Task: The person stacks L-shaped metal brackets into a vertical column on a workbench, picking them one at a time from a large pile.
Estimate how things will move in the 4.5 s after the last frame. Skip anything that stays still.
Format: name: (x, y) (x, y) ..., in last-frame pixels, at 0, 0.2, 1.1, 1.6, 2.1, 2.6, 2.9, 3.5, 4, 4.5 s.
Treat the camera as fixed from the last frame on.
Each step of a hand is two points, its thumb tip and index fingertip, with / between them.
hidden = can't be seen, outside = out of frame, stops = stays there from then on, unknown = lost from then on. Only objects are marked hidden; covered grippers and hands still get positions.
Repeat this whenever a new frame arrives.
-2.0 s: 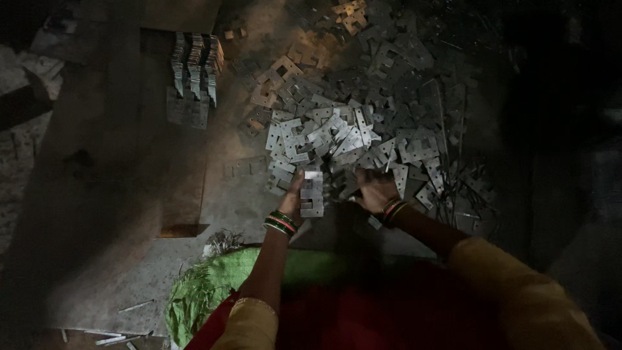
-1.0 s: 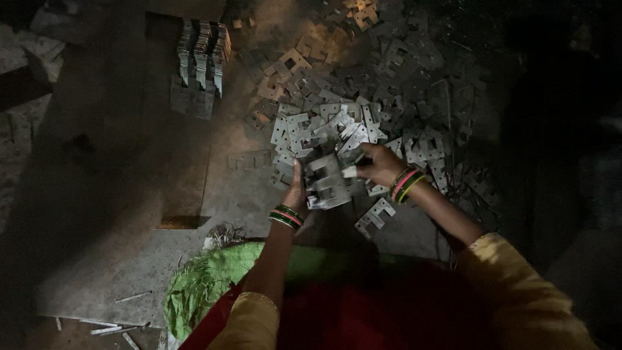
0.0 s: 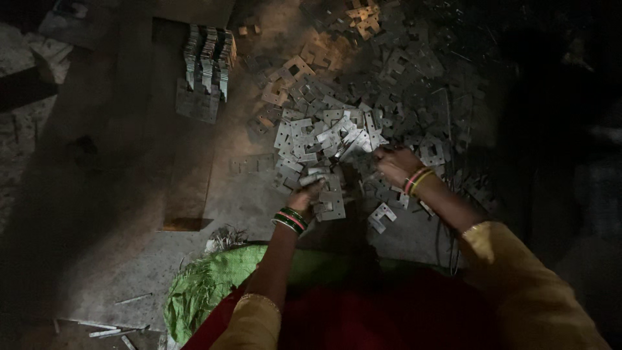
handheld stack of notched metal brackets: (327, 194) (326, 195) (319, 195) (324, 197) (291, 185) (307, 194) (303, 193) (292, 194) (283, 192) (296, 191)
notched metal bracket: (382, 217) (382, 217) (369, 206) (327, 186) hidden hidden hidden hidden hidden hidden
left hand: (319, 181)/(323, 182) (312, 171)/(322, 176) (295, 167)/(317, 173) (300, 171)/(307, 178) (247, 166)/(285, 163) (275, 169)/(303, 170) (268, 171)/(291, 166) (263, 175)/(281, 169) (259, 173)/(286, 174) (262, 167)/(291, 169)
right hand: (391, 172)/(380, 164) (377, 173)/(360, 161) (380, 215)/(367, 204) (351, 187)/(350, 170) (363, 178)/(347, 169) (336, 178)/(325, 162) (349, 206)/(338, 188) (342, 180)/(329, 166) (314, 148)/(317, 141) (311, 171)/(299, 165)

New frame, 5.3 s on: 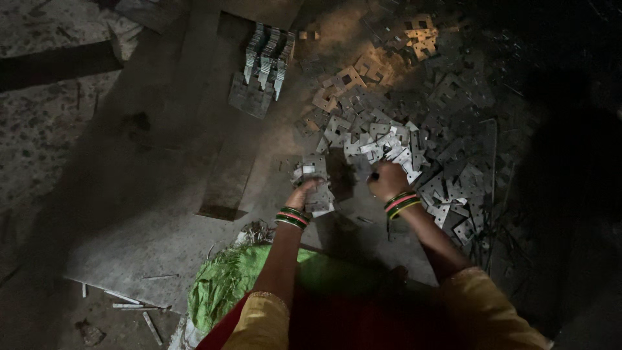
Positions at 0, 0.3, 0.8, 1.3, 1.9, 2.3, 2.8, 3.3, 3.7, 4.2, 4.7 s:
handheld stack of notched metal brackets: (316, 188) (324, 192) (326, 196) (324, 195) (323, 194) (324, 195) (328, 197) (332, 198) (329, 195) stops
left hand: (316, 180)/(321, 181) (304, 167)/(316, 169) (311, 175)/(317, 174) (312, 174)/(319, 175) (317, 181)/(324, 180) (313, 179)/(320, 178) (318, 182)/(327, 180) (325, 180)/(332, 182) (326, 184)/(332, 185) (332, 186)/(337, 189) (323, 180)/(332, 182)
right hand: (369, 179)/(372, 172) (368, 176)/(362, 157) (405, 173)/(408, 170) (387, 181)/(378, 163) (368, 179)/(382, 165) (392, 171)/(406, 165) (381, 158)/(391, 146) (391, 174)/(402, 161) (396, 179)/(408, 178) (389, 171)/(408, 179) (390, 176)/(405, 177)

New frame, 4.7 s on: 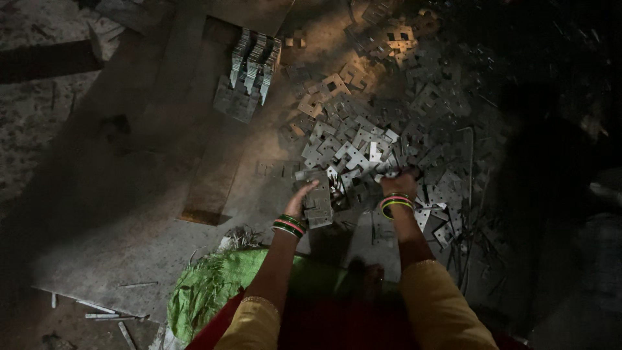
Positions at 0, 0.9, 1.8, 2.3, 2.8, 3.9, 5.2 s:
handheld stack of notched metal brackets: (316, 200) (314, 199) (312, 197) (311, 193) (304, 186) (312, 192) (316, 195)
notched metal bracket: hidden hidden (354, 160) (360, 166) (303, 176) hidden hidden
notched metal bracket: hidden hidden hidden hidden hidden (372, 177) (316, 191)
left hand: (313, 183)/(322, 185) (309, 181)/(312, 182) (306, 179)/(313, 180) (309, 180)/(316, 181) (298, 177)/(304, 174) (311, 184)/(315, 184) (297, 174)/(317, 177)
right hand: (379, 178)/(394, 180) (363, 196)/(372, 176) (359, 199)/(353, 188) (375, 177)/(372, 169) (341, 169)/(344, 154) (378, 156)/(373, 141) (351, 178)/(338, 165)

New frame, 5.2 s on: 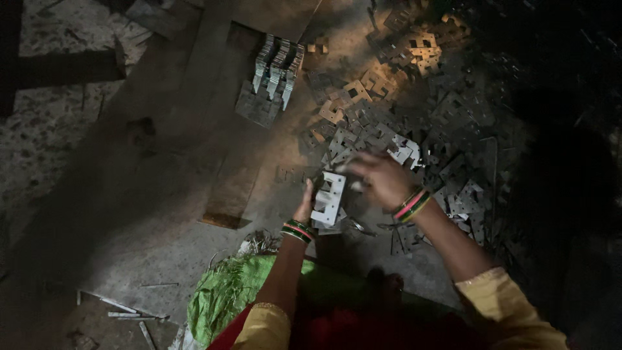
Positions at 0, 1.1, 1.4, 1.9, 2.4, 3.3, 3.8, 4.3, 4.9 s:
handheld stack of notched metal brackets: (328, 202) (311, 196) (309, 194) (315, 198) (305, 190) (302, 196) (300, 195) (296, 196) (288, 197)
left hand: (310, 181)/(329, 184) (292, 177)/(306, 175) (288, 176)/(298, 175) (298, 177)/(315, 179) (302, 180)/(308, 179) (297, 181)/(308, 182) (291, 178)/(301, 181) (284, 178)/(295, 177) (273, 179)/(285, 176)
right hand: (364, 185)/(352, 173) (364, 167)/(344, 157) (361, 168)/(340, 154) (352, 177)/(347, 177) (387, 190)/(375, 173) (353, 153)/(335, 143) (355, 165)/(345, 156) (358, 172)/(347, 166) (351, 194)/(339, 188)

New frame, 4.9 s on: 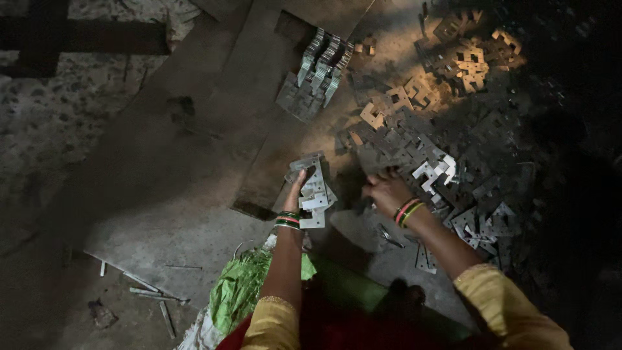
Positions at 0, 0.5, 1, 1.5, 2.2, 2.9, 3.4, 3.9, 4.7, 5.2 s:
handheld stack of notched metal brackets: (313, 191) (311, 188) (303, 166) (296, 172) (273, 167) (277, 159) (274, 165) (285, 165) (309, 101) (317, 77)
left hand: (301, 171)/(312, 170) (295, 171)/(311, 170) (299, 160)/(305, 158) (284, 193)/(287, 158) (246, 139)/(250, 143) (242, 129)/(255, 129) (240, 130)/(259, 133) (268, 146)/(272, 136) (297, 127)/(309, 90) (310, 97)/(288, 60)
right hand: (378, 196)/(367, 189) (357, 181)/(345, 167) (329, 160)/(331, 150) (305, 159)/(307, 142) (283, 189)/(296, 138) (276, 187)/(303, 138) (280, 187)/(307, 141) (282, 188)/(303, 144) (372, 199)/(393, 164) (396, 168)/(415, 140)

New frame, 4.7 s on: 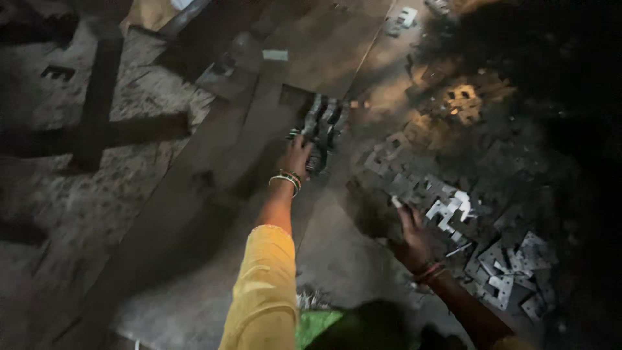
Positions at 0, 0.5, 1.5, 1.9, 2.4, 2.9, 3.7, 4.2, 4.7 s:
handheld stack of notched metal brackets: (311, 154) (315, 131) (298, 145) (313, 148) stops
row of stacked metal brackets: (324, 119) (324, 119) (324, 119) (323, 97) (323, 103) (325, 105) (319, 108) stops
left hand: (304, 177)/(310, 143) (312, 148)/(289, 120) (262, 111)/(269, 115) (300, 119)/(295, 104) (290, 113)/(295, 105) (283, 114)/(297, 109) (288, 113)/(271, 111) (382, 176)/(390, 152) (385, 198)/(390, 188)
right hand: (384, 238)/(397, 201) (403, 203)/(417, 174) (322, 138)/(346, 130) (328, 139)/(343, 134) (322, 136)/(344, 127) (311, 143)/(343, 121) (340, 146)/(357, 128) (460, 183)/(461, 170) (445, 208)/(426, 182)

